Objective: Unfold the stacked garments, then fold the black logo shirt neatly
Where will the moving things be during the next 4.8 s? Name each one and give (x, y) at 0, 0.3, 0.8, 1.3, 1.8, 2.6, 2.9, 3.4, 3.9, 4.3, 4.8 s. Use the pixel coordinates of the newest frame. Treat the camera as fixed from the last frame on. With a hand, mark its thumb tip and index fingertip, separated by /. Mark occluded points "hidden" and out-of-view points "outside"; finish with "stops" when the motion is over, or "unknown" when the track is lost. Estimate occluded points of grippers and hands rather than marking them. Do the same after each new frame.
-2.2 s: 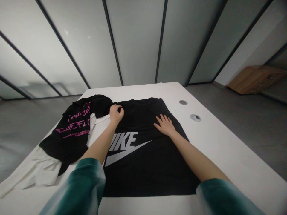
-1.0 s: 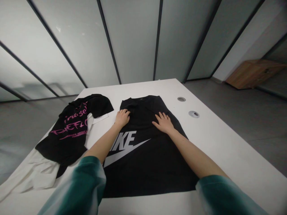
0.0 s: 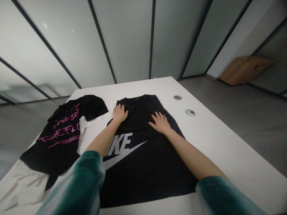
black Nike logo T-shirt: (143, 139) (142, 139) (142, 139) (144, 137) (140, 126) (140, 126) (140, 127) (140, 129) (135, 116) (137, 117) (138, 130)
left hand: (127, 110)/(122, 105) (129, 114)/(123, 109) (123, 123)/(117, 116) (124, 126)/(118, 119) (124, 116)/(119, 110) (110, 129)/(106, 127) (110, 131)/(107, 134) (105, 157)/(109, 149) (95, 111)/(104, 107) (121, 125)/(116, 118) (97, 120)/(100, 117)

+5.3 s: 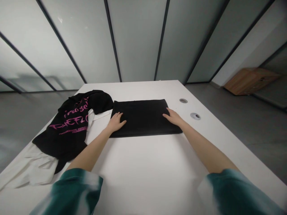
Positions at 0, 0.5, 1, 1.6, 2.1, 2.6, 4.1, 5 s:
black Nike logo T-shirt: (143, 118) (143, 119) (143, 120) (144, 123) (145, 122) (150, 124) (153, 124) (145, 105)
left hand: (125, 121)/(123, 114) (112, 129)/(108, 132) (110, 133)/(106, 134) (109, 134)/(105, 137) (117, 138)/(119, 131) (141, 140)/(144, 137) (140, 113)/(137, 110) (125, 82)/(125, 84)
right hand: (163, 115)/(165, 109) (174, 124)/(176, 125) (177, 127)/(180, 129) (182, 130)/(183, 132) (161, 142)/(158, 136) (174, 118)/(176, 116) (172, 119)/(172, 115) (175, 86)/(177, 85)

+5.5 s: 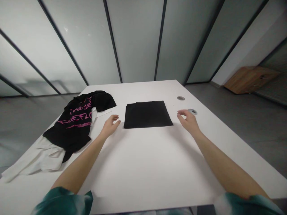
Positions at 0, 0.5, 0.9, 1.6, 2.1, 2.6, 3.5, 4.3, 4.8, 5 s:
black Nike logo T-shirt: (148, 115) (146, 115) (146, 114) (145, 117) (146, 113) (148, 118) (147, 118) (192, 105) stops
left hand: (120, 121)/(119, 117) (133, 128)/(136, 124) (137, 129)/(136, 126) (138, 135)/(137, 123) (133, 124)/(135, 122) (130, 112)/(127, 118) (135, 121)/(133, 114) (133, 123)/(132, 118) (129, 120)/(129, 116) (129, 120)/(128, 116)
right hand: (178, 115)/(176, 113) (162, 121)/(160, 117) (161, 120)/(161, 118) (153, 132)/(152, 122) (157, 129)/(156, 119) (165, 112)/(164, 113) (152, 127)/(151, 118) (185, 112)/(184, 109) (162, 116)/(160, 112) (161, 117)/(160, 114)

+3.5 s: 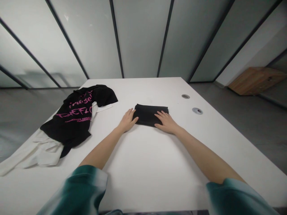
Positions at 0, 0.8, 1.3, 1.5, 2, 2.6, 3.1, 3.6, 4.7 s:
black Nike logo T-shirt: (150, 115) (198, 104) stops
black T-shirt with pink lettering: (76, 115) (76, 115) (76, 115) (76, 115) (76, 115) (75, 111) (86, 106) (125, 115) (146, 119)
left hand: (137, 118)/(135, 111) (135, 120)/(134, 115) (131, 116)/(131, 113) (130, 117)/(130, 112) (130, 117)/(130, 113) (104, 103)/(101, 99) (134, 97)/(134, 93) (128, 108)/(129, 106) (134, 110)/(134, 105)
right hand: (154, 125)/(154, 115) (190, 111)/(189, 107) (165, 114)/(163, 110) (164, 114)/(163, 112) (164, 115)/(162, 112) (165, 115)/(162, 113) (162, 115)/(161, 110) (166, 113)/(163, 111) (178, 105)/(180, 102)

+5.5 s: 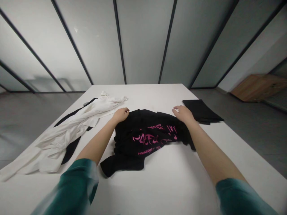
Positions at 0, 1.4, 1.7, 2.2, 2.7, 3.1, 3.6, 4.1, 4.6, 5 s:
black T-shirt with pink lettering: (147, 135) (144, 123) (142, 127) (141, 128) (141, 126) stops
left hand: (129, 112)/(129, 112) (136, 106)/(133, 95) (134, 120)/(130, 113) (124, 120)/(125, 119) (122, 119)/(121, 120) (121, 119)/(122, 119) (126, 120)/(129, 115) (111, 104)/(104, 99) (123, 128)/(120, 123) (128, 121)/(126, 111)
right hand: (173, 110)/(173, 109) (161, 105)/(162, 94) (165, 118)/(164, 113) (177, 119)/(176, 119) unknown

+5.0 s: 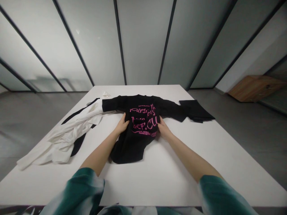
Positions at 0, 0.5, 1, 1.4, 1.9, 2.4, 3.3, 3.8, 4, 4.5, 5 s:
black T-shirt with pink lettering: (141, 122) (143, 124) (145, 128) (143, 128) (143, 133) (144, 130) (145, 129) (144, 128) stops
left hand: (129, 120)/(127, 111) (122, 118)/(122, 110) (130, 127)/(131, 130) (126, 107)/(127, 106) (129, 104)/(129, 102) (135, 118)/(133, 113) (134, 119)/(132, 114) unknown
right hand: (154, 122)/(155, 113) (172, 115)/(172, 110) (160, 125)/(161, 129) (169, 107)/(168, 106) (164, 106)/(164, 104) (184, 108)/(187, 109) (193, 107)/(192, 106) (159, 103)/(159, 103) (157, 107)/(158, 105) (169, 109)/(168, 109) (173, 112)/(172, 115)

